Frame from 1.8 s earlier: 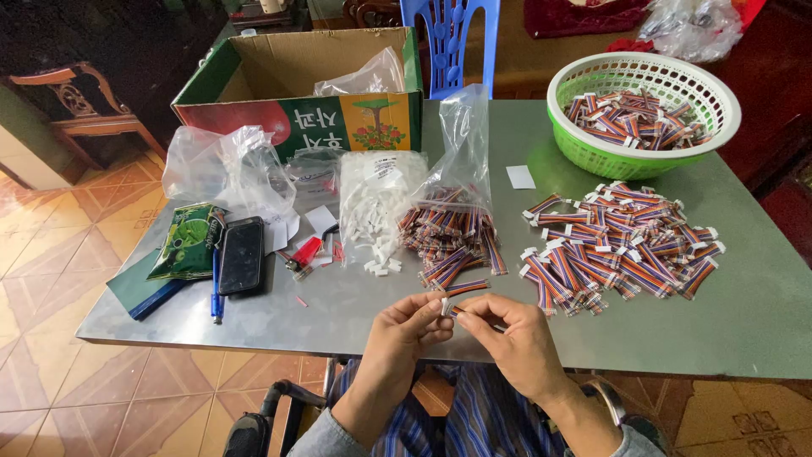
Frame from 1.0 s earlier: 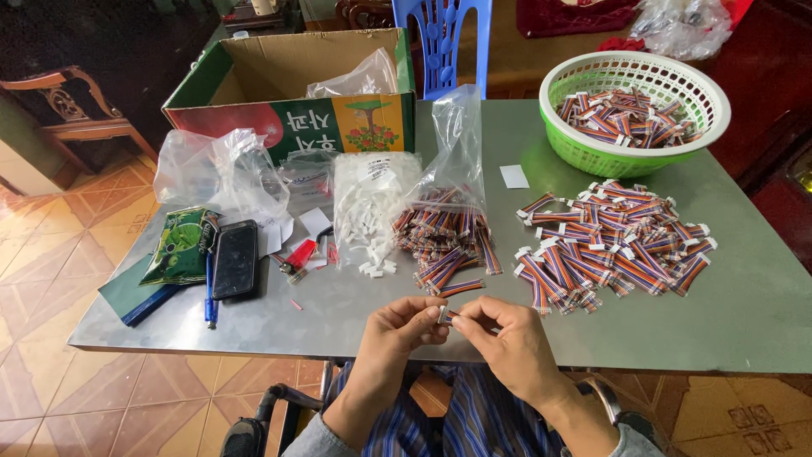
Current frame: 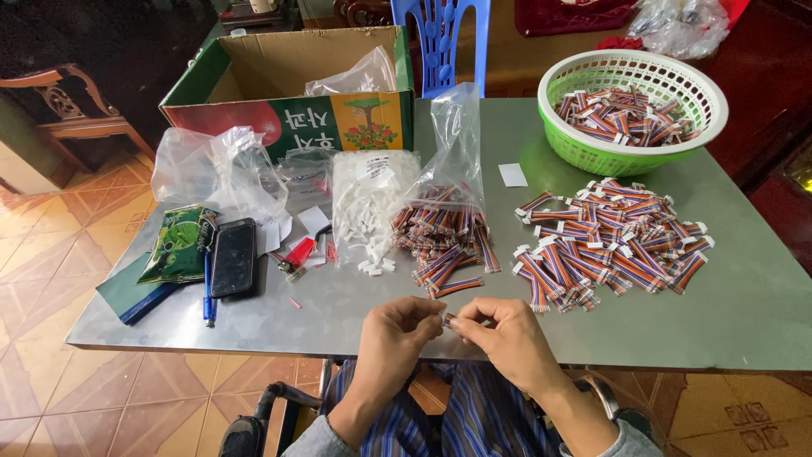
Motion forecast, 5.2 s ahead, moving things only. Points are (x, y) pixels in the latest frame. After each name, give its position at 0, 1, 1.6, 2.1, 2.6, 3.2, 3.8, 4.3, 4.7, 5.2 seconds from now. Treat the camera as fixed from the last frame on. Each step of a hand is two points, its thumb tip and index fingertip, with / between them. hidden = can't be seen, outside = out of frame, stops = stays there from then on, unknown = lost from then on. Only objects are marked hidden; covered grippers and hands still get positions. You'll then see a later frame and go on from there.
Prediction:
striped ribbon cable: (454, 322) (453, 322) (443, 325) (445, 321) (444, 319) (504, 283) (513, 279) stops
small white connector housing: (443, 319) (442, 320) hidden hidden hidden (486, 273) (503, 256) stops
striped ribbon cable: hidden hidden hidden hidden hidden (443, 262) (467, 277) (464, 314) (449, 340) (451, 341)
left hand: (439, 319)/(447, 310) (438, 320)/(445, 309) (436, 313)/(439, 328) (435, 307)/(431, 330) (435, 308)/(436, 326) (434, 284)/(436, 270) (464, 301)/(451, 277) (461, 344)/(447, 298) (446, 315)/(440, 317) (448, 317)/(445, 322)
right hand: (453, 321)/(457, 339) (448, 326)/(448, 340) (441, 325)/(441, 339) (439, 323)/(440, 336) (441, 322)/(452, 344) (492, 282)/(489, 289) (457, 303)/(453, 306) (456, 309)/(452, 308) (436, 323)/(447, 345) (439, 327)/(458, 348)

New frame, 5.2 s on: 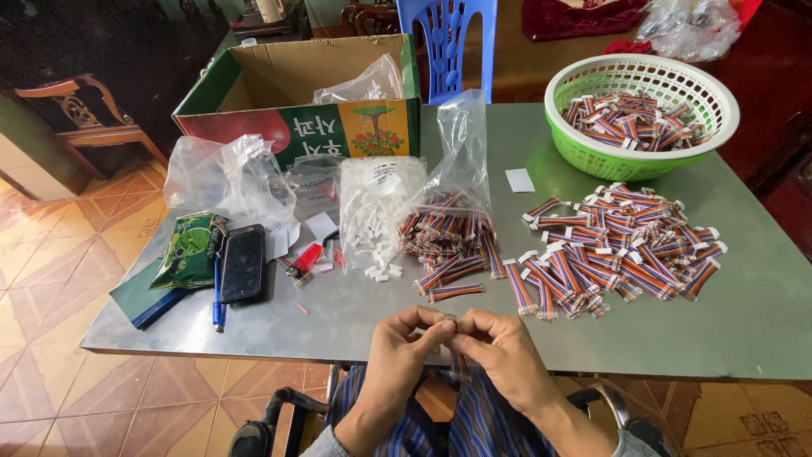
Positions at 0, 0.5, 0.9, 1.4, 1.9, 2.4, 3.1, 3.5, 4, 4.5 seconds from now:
striped ribbon cable: (455, 348) (464, 358) (455, 334) (476, 311) (470, 314) (464, 315) (461, 319) stops
small white connector housing: hidden hidden hidden hidden hidden (438, 308) (443, 312) (445, 316) stops
left hand: (453, 323)/(450, 328) (456, 329)/(449, 335) (449, 317)/(442, 332) (420, 297)/(410, 284) (390, 287)/(387, 281) (445, 311)/(444, 308) (437, 308)/(445, 301) (441, 311)/(450, 305) (446, 328)/(451, 314) (446, 323)/(451, 313)
right hand: (444, 333)/(463, 355) (446, 340)/(460, 358) (443, 328)/(449, 346) (466, 311)/(463, 319) (462, 314)/(463, 330) (459, 315)/(455, 327) (456, 322)/(458, 333) (459, 321)/(460, 336) (457, 325)/(465, 343) (458, 325)/(458, 338)

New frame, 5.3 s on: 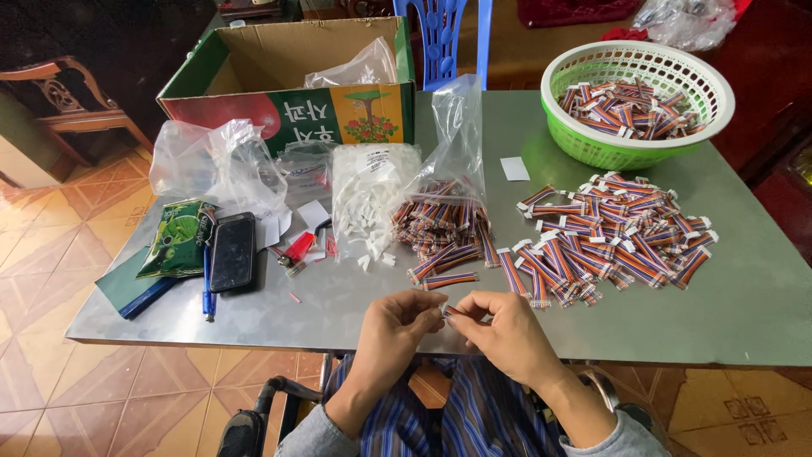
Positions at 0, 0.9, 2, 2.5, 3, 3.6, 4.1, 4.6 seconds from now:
striped ribbon cable: (454, 314) (452, 316) (443, 316) (443, 313) (484, 297) (526, 233) stops
small white connector housing: (443, 310) (442, 312) hidden hidden (465, 286) (518, 216) stops
striped ribbon cable: hidden hidden hidden hidden (433, 262) (450, 274) (460, 290) (453, 322)
left hand: (437, 312)/(448, 302) (438, 314)/(447, 304) (433, 301)/(435, 320) (435, 302)/(437, 321) (421, 278)/(419, 252) (447, 295)/(441, 273) (455, 317)/(443, 279) (451, 349)/(443, 313)
right hand: (450, 317)/(454, 334) (445, 318)/(444, 328) (436, 321)/(439, 327) (439, 317)/(436, 326) (470, 294)/(472, 315) (458, 296)/(454, 284) (447, 311)/(450, 318) (448, 312)/(447, 313)

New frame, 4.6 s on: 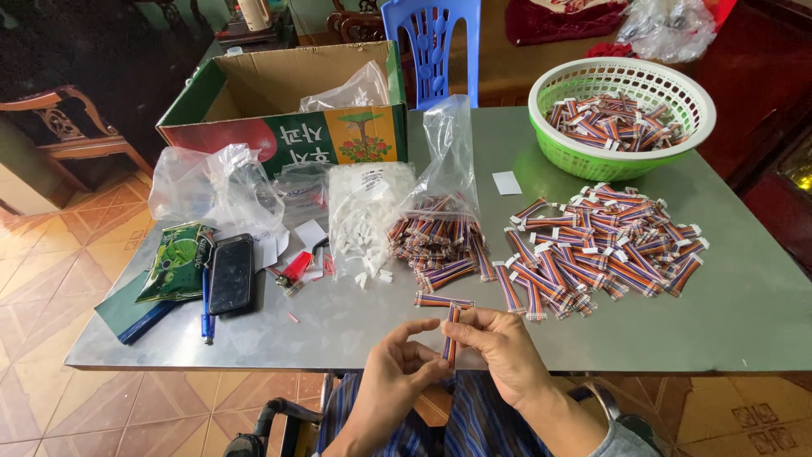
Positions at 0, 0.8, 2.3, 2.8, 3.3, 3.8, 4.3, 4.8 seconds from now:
striped ribbon cable: (450, 336) (449, 358) (448, 319) (450, 319) (448, 322) (450, 321) (451, 325) (450, 328)
left hand: (449, 363)/(440, 327) (444, 334)/(438, 339) (413, 317)/(410, 314) (430, 317)/(430, 316) (424, 310)/(433, 305) (427, 310)/(436, 306) (432, 317)/(439, 313) (432, 329)/(439, 318)
right hand: (444, 326)/(444, 327) (434, 348)/(445, 360) (444, 320)/(448, 335) (448, 320)/(448, 335) (445, 324)/(444, 335) (448, 325)/(447, 334) (449, 326)/(453, 341) (449, 329)/(449, 341)

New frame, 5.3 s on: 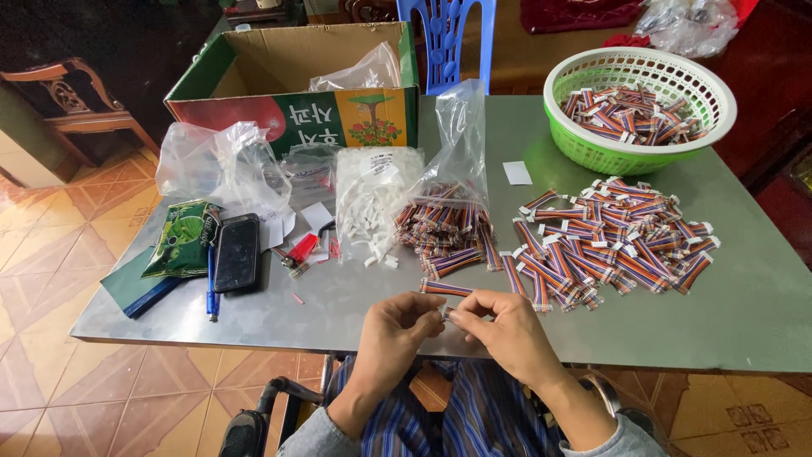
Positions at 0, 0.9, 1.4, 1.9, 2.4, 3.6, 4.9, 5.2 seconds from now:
striped ribbon cable: (454, 315) (449, 315) (448, 319) (446, 318) (445, 316) (518, 263) stops
small white connector housing: (443, 311) (440, 311) hidden hidden hidden (507, 241) stops
striped ribbon cable: (450, 289) (450, 289) (450, 289) (450, 289) (450, 289) (458, 287) (456, 343) (463, 347)
left hand: (439, 314)/(445, 305) (435, 303)/(443, 313) (441, 310)/(446, 325) (437, 304)/(437, 324) (435, 299)/(438, 322) (455, 313)/(443, 289) (451, 313)/(446, 318) (454, 313)/(446, 321)
right hand: (451, 313)/(456, 331) (442, 320)/(447, 331) (448, 316)/(446, 331) (442, 320)/(448, 337) (445, 320)/(450, 333) (447, 310)/(443, 312) (440, 327)/(449, 340) (442, 330)/(455, 344)

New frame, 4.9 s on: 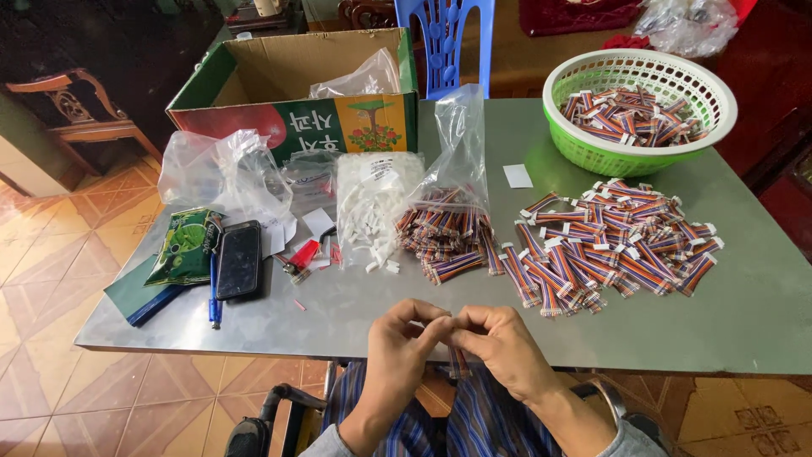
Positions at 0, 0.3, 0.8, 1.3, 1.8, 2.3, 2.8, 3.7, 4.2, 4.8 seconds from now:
striped ribbon cable: (457, 348) (464, 352) (462, 308) (466, 308) (466, 306) (465, 311) (461, 314) (460, 319) (458, 327) (459, 320)
small white connector housing: hidden hidden hidden hidden (389, 289) (429, 299) (439, 305) (443, 314) stops
left hand: (451, 318)/(447, 323) (454, 318)/(447, 326) (441, 301)/(436, 292) (398, 270)/(387, 270) (406, 292)/(404, 279) (434, 306)/(425, 303) (434, 303)/(441, 293) (440, 312)/(446, 305) stops
right hand: (441, 332)/(450, 345) (443, 335)/(456, 349) (452, 308)/(453, 318) (461, 309)/(462, 323) (462, 306)/(460, 320) (459, 311)/(460, 322) (456, 315)/(455, 324) (456, 317)/(460, 337) stops

